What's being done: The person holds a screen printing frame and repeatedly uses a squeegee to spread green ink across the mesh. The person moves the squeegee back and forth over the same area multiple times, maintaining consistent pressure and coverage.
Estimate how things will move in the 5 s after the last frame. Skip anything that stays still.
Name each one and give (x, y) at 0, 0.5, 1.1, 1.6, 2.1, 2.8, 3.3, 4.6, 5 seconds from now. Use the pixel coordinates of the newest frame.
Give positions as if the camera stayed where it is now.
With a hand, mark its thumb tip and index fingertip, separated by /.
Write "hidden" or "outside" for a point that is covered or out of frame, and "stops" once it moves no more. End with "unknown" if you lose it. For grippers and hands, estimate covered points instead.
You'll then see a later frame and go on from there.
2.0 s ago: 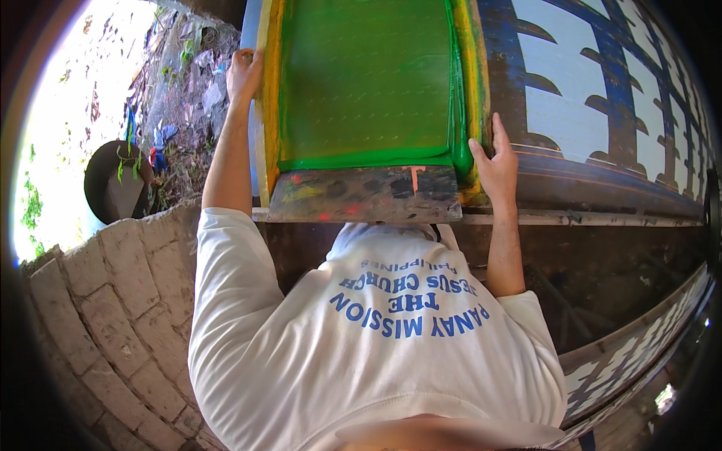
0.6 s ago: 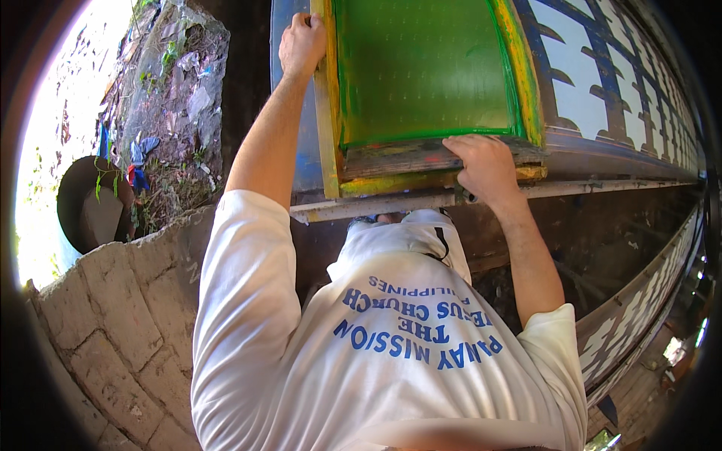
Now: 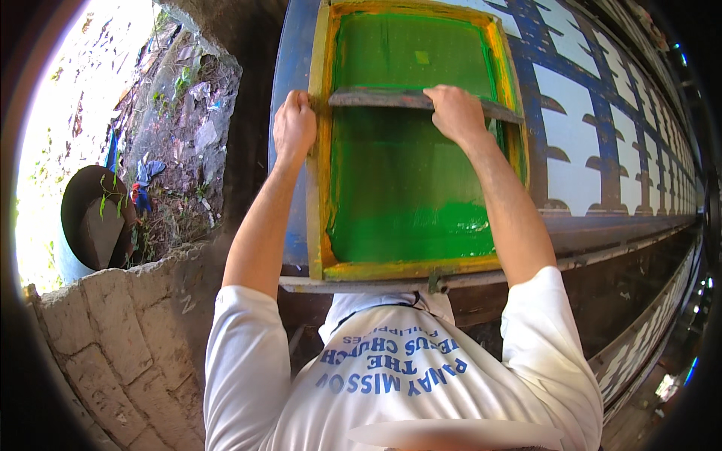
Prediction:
yellow wooden screen printing frame with green mesh: (413, 130) (412, 120) (413, 127) (416, 122) (421, 125) (424, 121) (433, 117) (563, 142) (545, 140)
dark paint-stained squeegee: (423, 103) (417, 44) (419, 20) (423, 172) (426, 230) (415, 259) (415, 263) (552, 246) (545, 244)
left hand: (301, 94)/(304, 96) (296, 100)/(298, 104) (294, 99)/(297, 105) (299, 93)/(302, 97) (314, 91)/(303, 91) (301, 98)/(290, 98) (295, 97)/(287, 94) (495, 102)/(479, 95) (499, 102)/(482, 97)
right hand: (441, 106)/(429, 97) (428, 44)/(423, 43) (430, 22)/(426, 19) (445, 174)/(437, 174) (444, 239)/(438, 236) (505, 208)/(515, 194) (518, 211)/(525, 204) (599, 209)/(599, 199) (580, 262)/(576, 240)

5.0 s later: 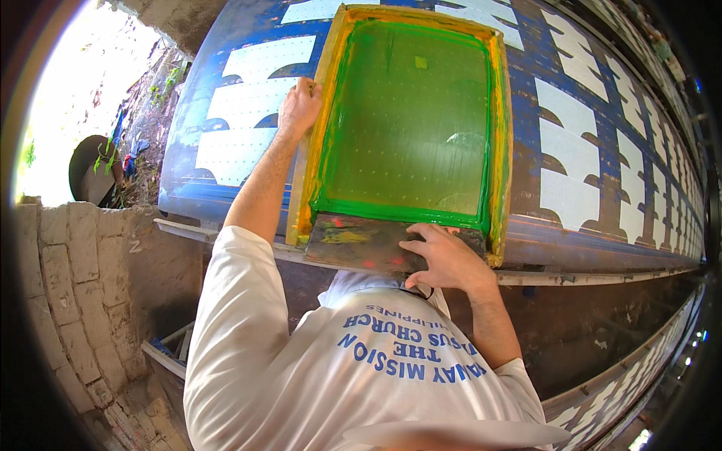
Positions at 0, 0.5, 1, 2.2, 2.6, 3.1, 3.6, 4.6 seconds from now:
yellow wooden screen printing frame with green mesh: (406, 122) (410, 128) (408, 129) (406, 133) (401, 137) (408, 134) (410, 126) (444, 119)
dark paint-stained squeegee: (395, 245) (408, 234) (413, 226) (430, 31) (416, 85) (405, 229) (397, 250) (418, 255)
right hand: (414, 271)/(410, 239) (432, 247)/(415, 224) (431, 238)/(418, 215) (443, 33)/(444, 29) (437, 92)/(433, 88) (424, 237)/(411, 216) (416, 274)/(407, 237) (521, 213)/(531, 191)

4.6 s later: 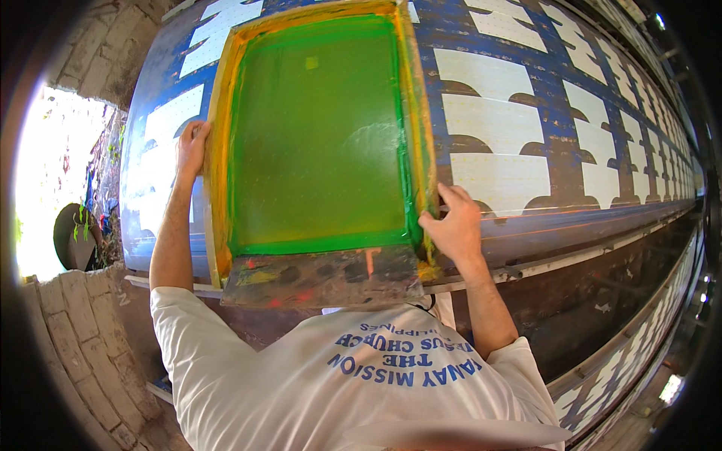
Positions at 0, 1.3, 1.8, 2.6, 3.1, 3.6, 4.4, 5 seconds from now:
yellow wooden screen printing frame with green mesh: (319, 133) (485, 142) (477, 151) (478, 148) (476, 143) (474, 144) stops
dark paint-stained squeegee: (323, 278) (493, 260) (500, 256) (497, 242) (482, 106) (481, 41) (493, 218) (499, 251)
left hand: (207, 124)/(204, 124) (383, 102)/(364, 102) (388, 99)/(368, 97) (389, 97)/(376, 100) (381, 103)/(375, 102) (375, 107)/(370, 108) (380, 94)/(368, 94) (387, 98)/(364, 93)
right hand: (427, 214)/(439, 185) (558, 207)/(565, 189) (521, 273)/(510, 253) (524, 244)/(511, 228) (500, 113)/(486, 103) (487, 43)/(479, 40) (516, 220)/(503, 209) (507, 256)/(503, 246)

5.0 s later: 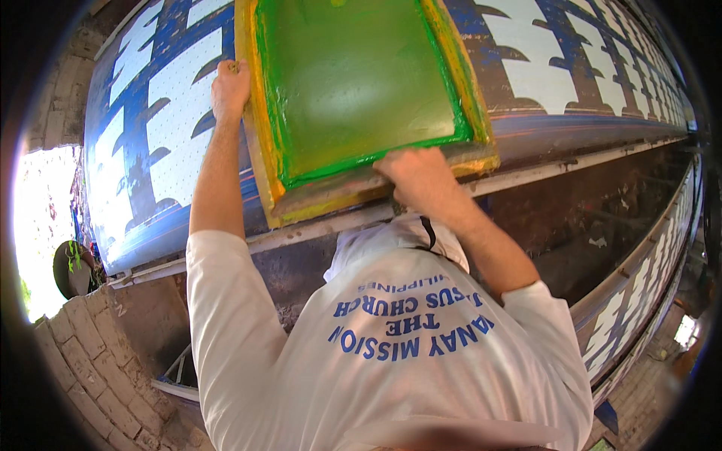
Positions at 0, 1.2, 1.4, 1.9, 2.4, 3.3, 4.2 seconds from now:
yellow wooden screen printing frame with green mesh: (355, 77) (361, 55) (396, 45) (512, 43) (523, 48) (511, 62) (511, 57)
dark paint-stained squeegee: (384, 178) (377, 202) (420, 188) (547, 155) (551, 158) (553, 149) outside
left hand: (244, 61)/(231, 64) (220, 80)/(212, 85) (239, 62)/(230, 68) (408, 18)/(387, 16) (435, 19)/(415, 16) (439, 18)/(420, 20) (434, 21)/(425, 26)
right hand: (396, 183)/(389, 172) (478, 129)/(482, 105) (507, 118)/(509, 97) (581, 112)/(579, 96) (583, 121)/(581, 105) (568, 155)/(558, 139) outside

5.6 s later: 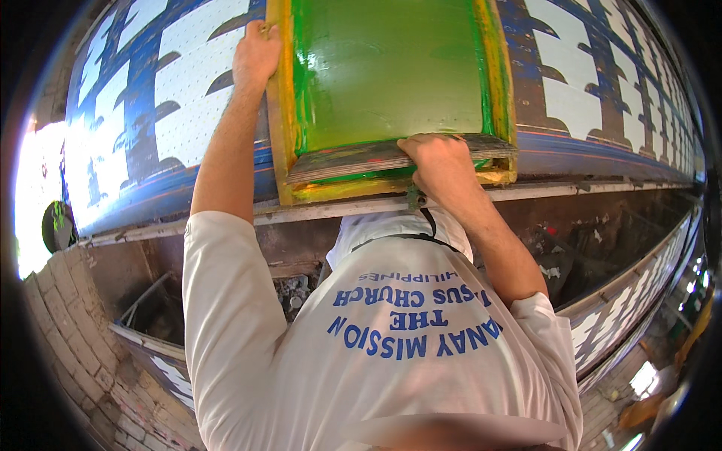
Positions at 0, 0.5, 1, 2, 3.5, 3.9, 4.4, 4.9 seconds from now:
yellow wooden screen printing frame with green mesh: (389, 62) (382, 51) (393, 44) (549, 65) (551, 88) (552, 83) (552, 72) (549, 73)
dark paint-stained squeegee: (400, 156) (410, 181) (399, 187) (551, 177) (576, 167) (568, 153) (548, 23) (543, 20)
left hand: (275, 26)/(261, 25) (263, 33)/(249, 32) (259, 37)/(247, 36) (460, 9)/outside (497, 23)/(479, 19) (497, 23)/(478, 15) (490, 23)/(474, 25) (490, 23)/(474, 26)
right hand: (425, 168)/(407, 148) (445, 183)/(440, 145) (490, 127)/(498, 114) (597, 137)/(597, 125) (595, 174)/(588, 159) (586, 160)/(579, 141) (560, 32)/(549, 23) (552, 24)/(544, 16)

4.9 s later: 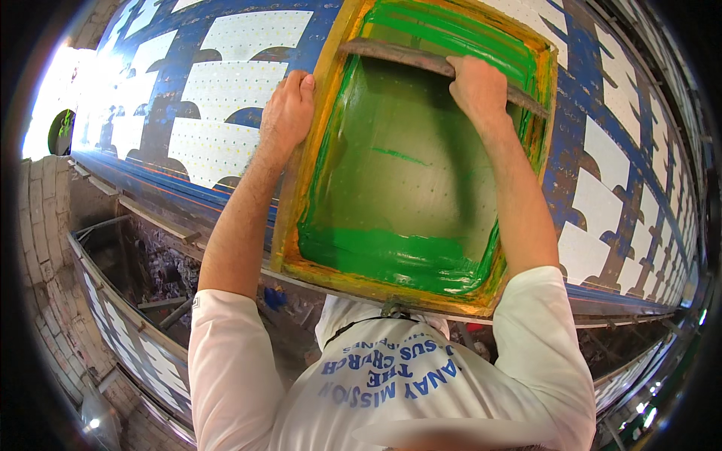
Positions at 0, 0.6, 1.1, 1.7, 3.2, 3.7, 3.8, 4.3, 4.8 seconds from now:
dark paint-stained squeegee: (446, 68) (462, 16) (449, 24) (392, 164) (470, 28) (471, 43) (472, 64) (433, 199) (390, 265)
left hand: (308, 77)/(304, 81) (308, 79)/(303, 84) (309, 79)/(304, 84) (315, 71)/(309, 75) (302, 79)/(304, 82) (302, 78)/(304, 81) (304, 77)/(305, 81) (318, 68)/(315, 68) (320, 66)/(316, 66)
right hand: (459, 73)/(452, 63) (477, 26)/(470, 11) (463, 31)/(450, 23) (415, 162)/(399, 155) (480, 34)/(475, 28) (477, 47)/(479, 46) (476, 69)/(478, 68) (444, 218)/(447, 206) (410, 277)/(400, 256)

